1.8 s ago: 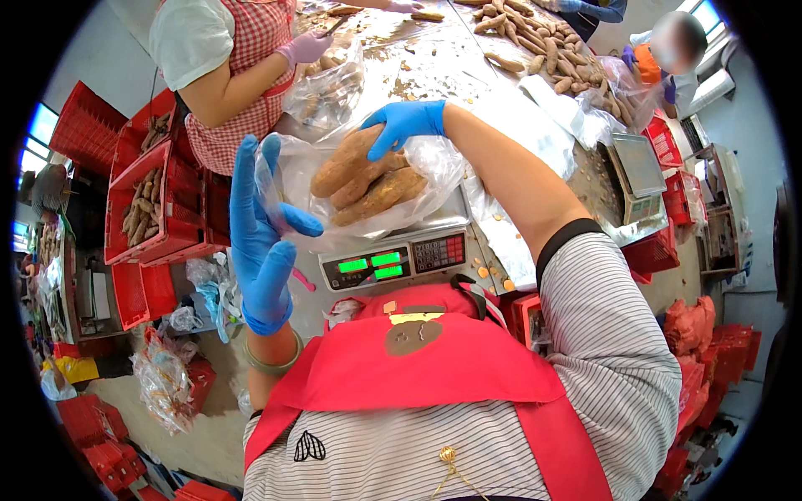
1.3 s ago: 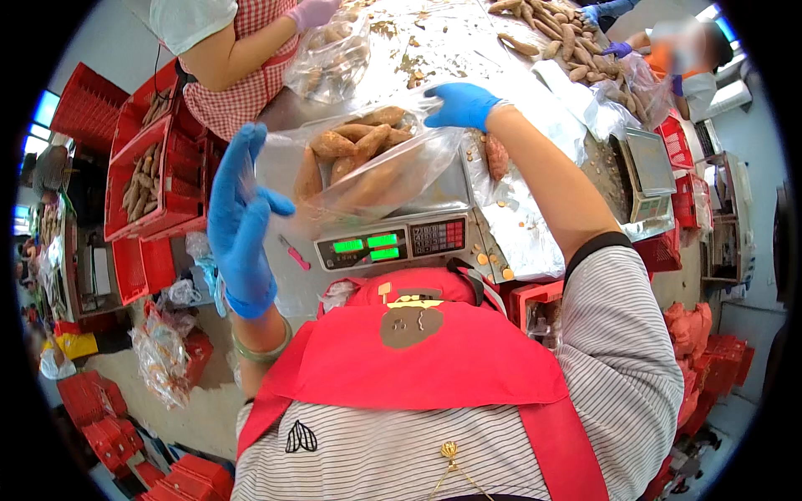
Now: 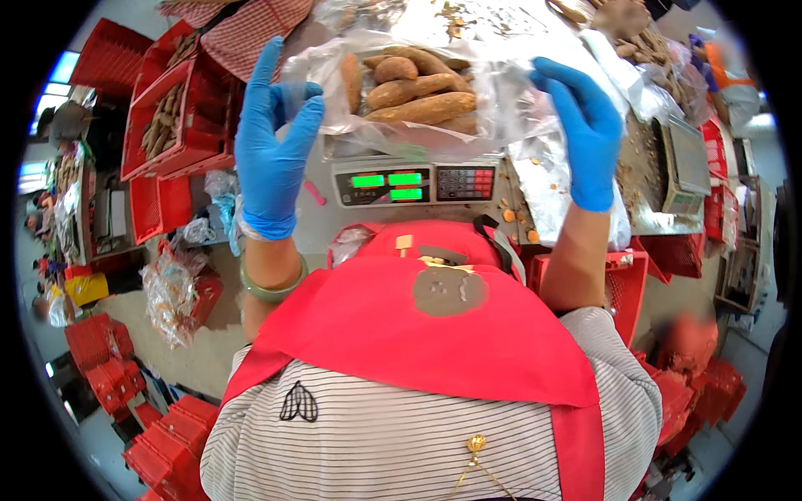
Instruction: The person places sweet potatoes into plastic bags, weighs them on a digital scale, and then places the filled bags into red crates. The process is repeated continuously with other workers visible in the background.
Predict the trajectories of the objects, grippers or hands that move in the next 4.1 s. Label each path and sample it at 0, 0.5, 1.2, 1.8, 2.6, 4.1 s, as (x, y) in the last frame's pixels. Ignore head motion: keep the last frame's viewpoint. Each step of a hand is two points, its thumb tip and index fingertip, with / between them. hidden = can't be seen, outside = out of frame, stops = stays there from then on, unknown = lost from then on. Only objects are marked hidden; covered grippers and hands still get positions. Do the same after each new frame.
clear plastic bag of sweet potatoes: (411, 93) (429, 94) (430, 95) (424, 95) stops
left hand: (312, 101)/(278, 51) (330, 138)/(279, 86) (319, 153)/(288, 106) (261, 179)/(240, 127) (285, 175)/(270, 134) (334, 188)/(244, 152)
right hand: (552, 87)/(543, 67) (591, 113)/(584, 93) (573, 106)/(564, 87) (513, 125)/(512, 100) (556, 97)/(547, 77) (613, 138)/(606, 121)

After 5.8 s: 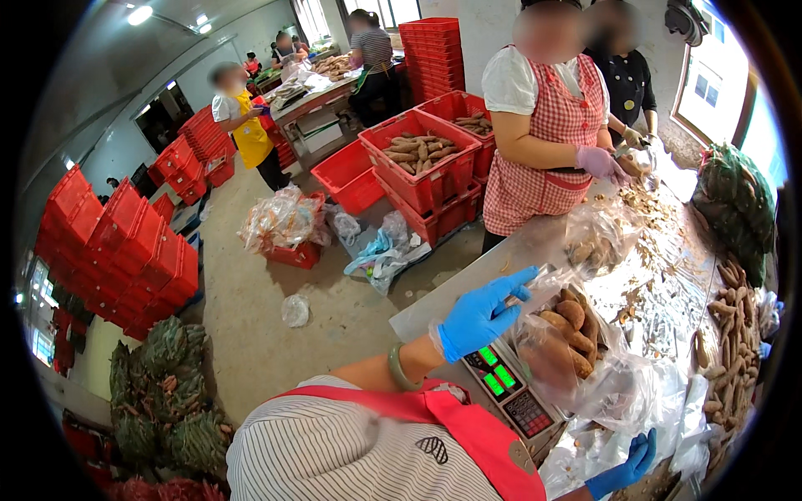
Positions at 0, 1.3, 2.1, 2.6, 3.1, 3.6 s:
clear plastic bag of sweet potatoes: (574, 344) (547, 333) (525, 330) (529, 320) (563, 329) (552, 322)
stack of white plastic bags: (664, 407) (664, 407) (660, 391) (684, 479) outside (675, 486)
left hand: (515, 309)/(531, 269) (496, 280)/(504, 244) (477, 254)/(482, 221) (485, 245)/(498, 219) (521, 276)/(525, 241) (500, 268)/(506, 232)

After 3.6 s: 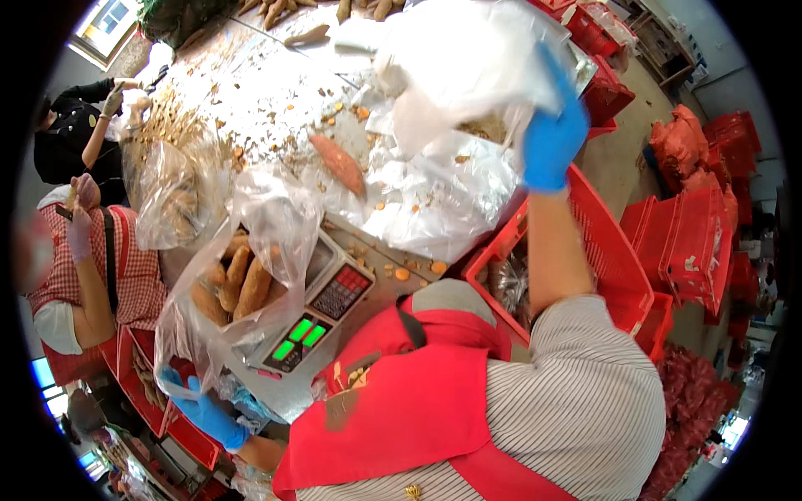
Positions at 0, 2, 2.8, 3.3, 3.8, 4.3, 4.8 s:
clear plastic bag of sweet potatoes: (241, 276) (255, 287) (251, 281) (252, 275) (236, 268) (256, 283) (240, 280)
stack of white plastic bags: (464, 63) hidden (442, 150) (376, 221) stops
long curved sweet potato: (307, 36) (307, 36) (307, 36) (307, 36) (308, 39) (296, 64) (279, 129)
left hand: (189, 379)/(160, 370) (190, 371)/(166, 365) (178, 396)/(156, 388) (148, 385)/(133, 379) (150, 361)/(133, 363) (166, 375)/(149, 372) (171, 390)/(151, 368)

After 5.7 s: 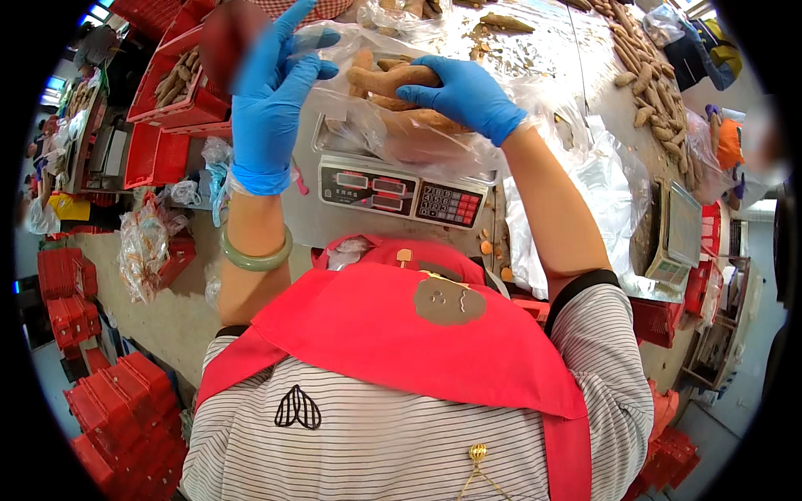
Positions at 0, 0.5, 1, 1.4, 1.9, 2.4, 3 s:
clear plastic bag of sweet potatoes: (407, 110) (406, 108) (409, 99) (420, 114) (408, 116) (411, 107) (466, 95)
long curved sweet potato: (399, 83) (398, 103) stops
left hand: (314, 58)/(313, 22) (337, 81)/(325, 30) (312, 103)/(293, 54) (267, 91)/(263, 69) (252, 96)/(260, 84) (281, 72)/(297, 65) (274, 93)/(270, 50)
right hand: (412, 95)/(418, 71) (492, 91)/(491, 60) (598, 149)/(610, 134) (560, 174)/(569, 168) (479, 306)/(477, 310) (457, 293)/(455, 290) (470, 346)/(465, 338)

